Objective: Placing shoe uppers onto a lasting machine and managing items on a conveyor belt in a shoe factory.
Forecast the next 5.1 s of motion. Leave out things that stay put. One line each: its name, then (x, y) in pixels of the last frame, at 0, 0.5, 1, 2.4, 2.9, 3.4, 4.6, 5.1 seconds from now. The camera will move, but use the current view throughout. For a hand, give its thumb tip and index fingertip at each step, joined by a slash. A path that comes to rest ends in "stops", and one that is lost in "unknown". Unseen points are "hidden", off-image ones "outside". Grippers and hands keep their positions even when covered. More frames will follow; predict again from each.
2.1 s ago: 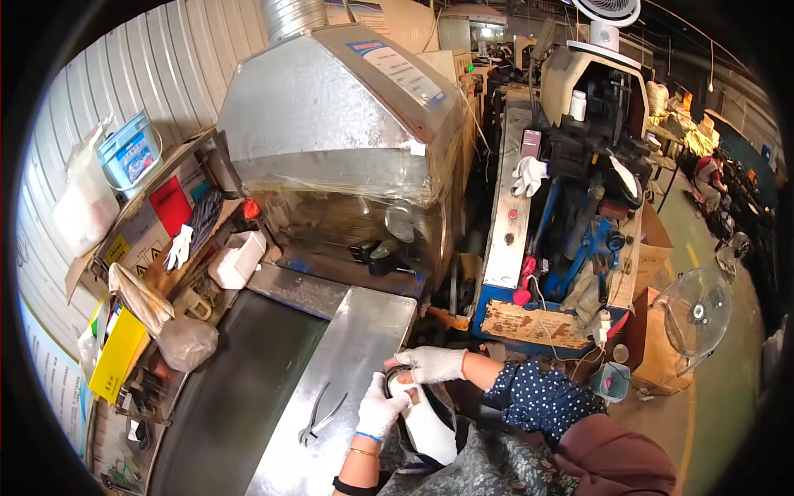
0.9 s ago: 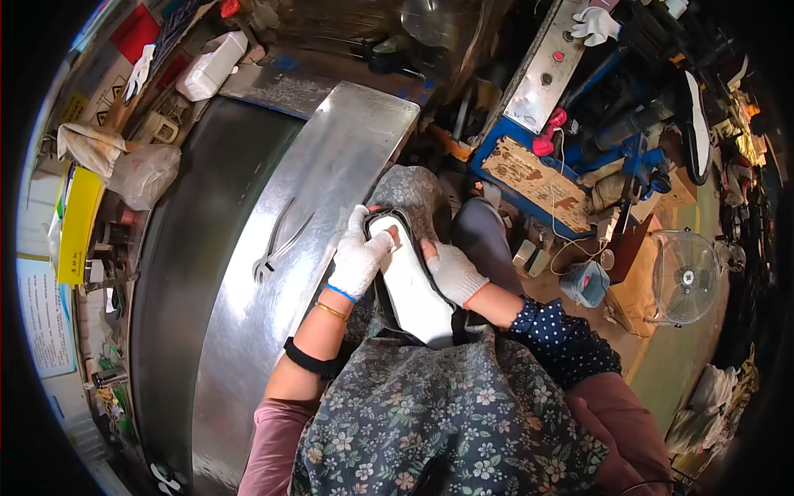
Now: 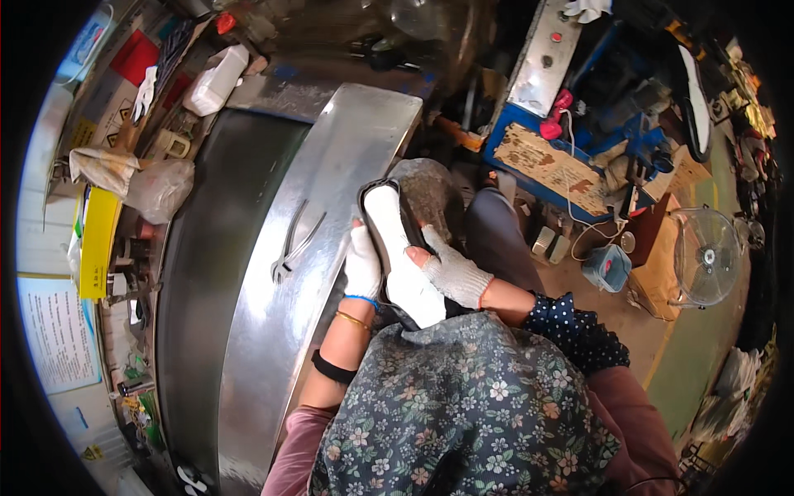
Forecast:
black shoe with white insole: (401, 255) (402, 253) (410, 243) (300, 249) (300, 249) (300, 250) (706, 86) (698, 62)
black shoe with white insole: (692, 103) (692, 103) (692, 103) (487, 141) (424, 302) (332, 65) (329, 41) (329, 41)
left hand: (359, 213)/(371, 214) (361, 249)/(368, 254) (385, 252)/(370, 248) (392, 214)/(402, 187) (348, 284)/(334, 258) (312, 256)/(285, 252) (402, 289)/(405, 272) (362, 280)/(354, 264)
right hand: (411, 252)/(421, 217) (411, 244)/(426, 217) (409, 246)/(427, 213) (515, 239)/(556, 159) (457, 285)/(433, 270) (310, 136)/(316, 116) (670, 99)/(687, 83) (677, 79)/(685, 70)

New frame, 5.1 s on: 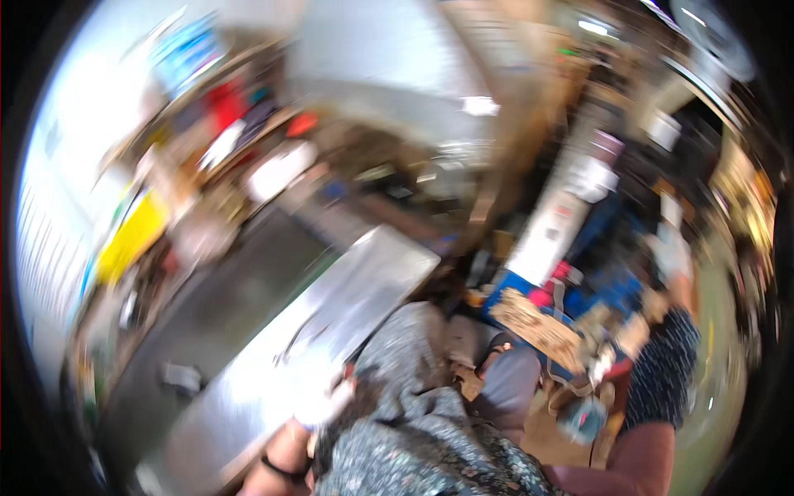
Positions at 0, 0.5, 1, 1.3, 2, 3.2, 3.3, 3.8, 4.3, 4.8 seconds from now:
black shoe with white insole: (667, 223) (665, 244) (662, 269) (662, 269) (662, 269) (662, 269) (662, 269) (662, 269) (662, 269) (675, 244)
black shoe with white insole: (181, 377) (181, 381) (228, 317) (385, 355) (403, 384) (406, 385) (393, 377) (378, 374) (311, 331) (311, 348)
left hand: (350, 387)/(347, 373) (192, 387)/(184, 400) (234, 344)/(238, 333) (376, 390)/(370, 343) (393, 347)/(389, 325) (370, 338)/(382, 325) (361, 333)/(371, 328) (376, 368)/(360, 345) (322, 383)/(294, 350) (348, 404)/(346, 389)
right hand: (655, 239)/(666, 227) (613, 252)/(607, 233) (419, 331)/(417, 315) (418, 302)/(423, 291) (434, 385)/(435, 384) (412, 376)/(424, 362) (402, 370)/(416, 352) (392, 374)/(405, 350) (499, 270)/(499, 263) (666, 272)/(677, 251)

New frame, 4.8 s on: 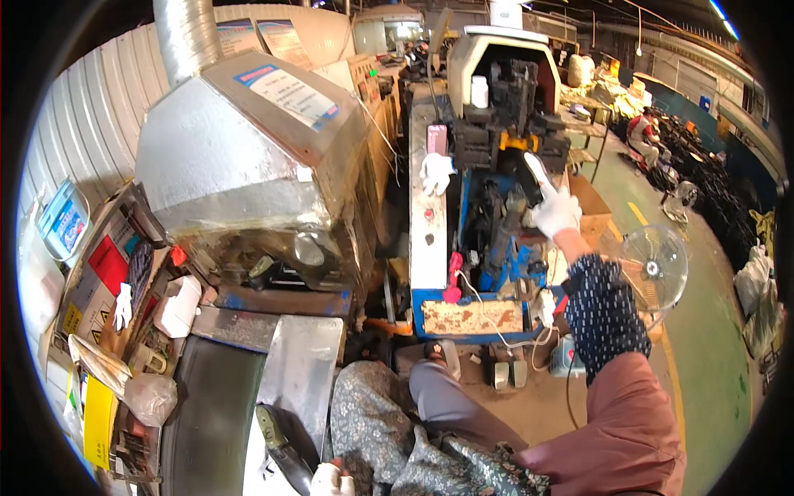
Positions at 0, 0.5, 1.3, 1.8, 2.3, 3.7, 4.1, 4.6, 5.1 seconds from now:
black shoe with white insole: (536, 182) (353, 415) (286, 315) (260, 285) stops
black shoe with white insole: (285, 449) (285, 449) (279, 438) (355, 358) (532, 175) hidden hidden hidden hidden
black shoe with white insole: hidden hidden hidden hidden hidden outside outside outside (362, 471)
left hand: (348, 476)/(338, 465) (351, 410)/(343, 392) (307, 458)/(269, 449) (371, 445)/(339, 411) (367, 460)/(360, 443) outside outside outside (353, 422)/(327, 403)
right hand: (545, 208)/(547, 185) (412, 421)/(392, 361) (288, 325)/(296, 309) (398, 389)/(383, 352) (542, 204)/(541, 176) (487, 246)/(476, 233) (442, 399)/(434, 390) (347, 357)/(342, 349) (352, 387)/(346, 379)

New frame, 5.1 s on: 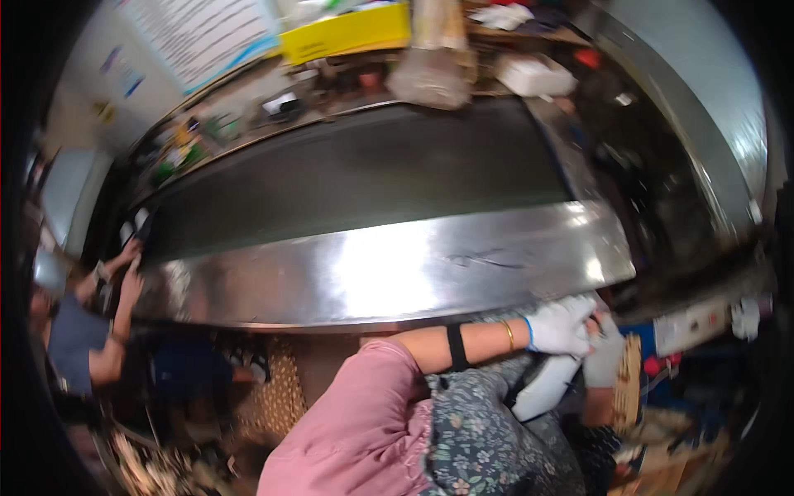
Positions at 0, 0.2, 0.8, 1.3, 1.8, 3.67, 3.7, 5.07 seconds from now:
black shoe with white insole: hidden hidden hidden (734, 424) (734, 424) (561, 349) (556, 371) (624, 178)
black shoe with white insole: (550, 382) (574, 362) (586, 368) (578, 377) (569, 345) (543, 283) (543, 283) (727, 395)
left hand: (587, 345)/(592, 308) (585, 333)/(591, 308) (576, 332)/(581, 310) (572, 327)/(576, 304) (559, 307)/(547, 300) (592, 320)/(600, 321) (578, 350)/(582, 341) (535, 376)/(553, 365)
right hand: (603, 321)/(604, 309) (585, 368)/(584, 371) (574, 348)/(579, 355) (559, 377)/(571, 364) (558, 340)/(583, 325) (592, 407)/(626, 360) (588, 409)/(603, 362) (688, 417)/(714, 400)

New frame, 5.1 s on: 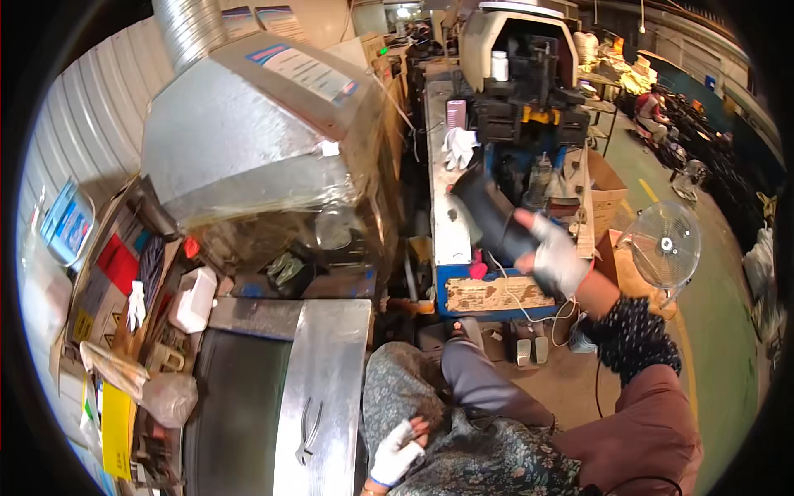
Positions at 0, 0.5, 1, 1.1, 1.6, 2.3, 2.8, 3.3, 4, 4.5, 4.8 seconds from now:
black shoe with white insole: (502, 226) (556, 153) (555, 149) (553, 145) (547, 128) (548, 125) (550, 124) (553, 127) (553, 132) (559, 155) (545, 160)
left hand: (423, 441)/(421, 419) (412, 434)/(406, 417) (408, 429)/(405, 416) (409, 426)/(405, 414) (401, 424)/(401, 413) (403, 423)/(404, 410) (402, 424)/(402, 411) (408, 423)/(404, 412) (413, 424)/(410, 408) (408, 426)/(408, 411) (406, 424)/(407, 409)
right hand: (521, 265)/(516, 220) (562, 178)/(558, 156) (548, 181)/(550, 155) (545, 174)/(547, 149) (542, 152)/(542, 132) (544, 153)/(542, 130) (544, 141)/(545, 125) (545, 134)/(554, 121) (553, 148)/(560, 134) (564, 187)/(573, 156) (548, 206)/(558, 169)

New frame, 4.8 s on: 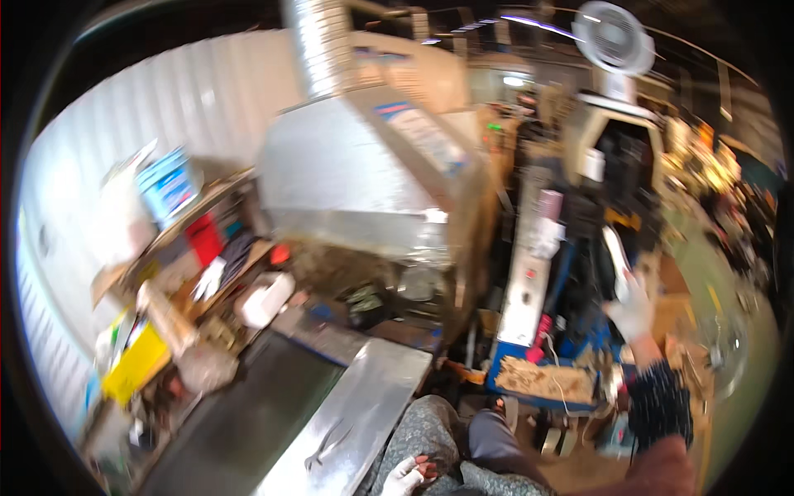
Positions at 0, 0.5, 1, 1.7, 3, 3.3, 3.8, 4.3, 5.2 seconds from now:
black shoe with white insole: (615, 263) (385, 452) (446, 419) (395, 319) stops
black shoe with white insole: hidden outside outside outside outside (221, 481) (431, 462) (436, 475) (441, 470)
left hand: (422, 467)/(427, 456) (363, 434)/(377, 427) (318, 491)/(302, 484) unknown
right hand: (608, 307)/(624, 273) (459, 465)/(437, 421) (474, 425)/(474, 407) (400, 444)/(394, 436) (409, 453)/(399, 452) (392, 451)/(386, 447) (408, 425)/(407, 413) (413, 465)/(401, 450) (416, 458)/(414, 445)

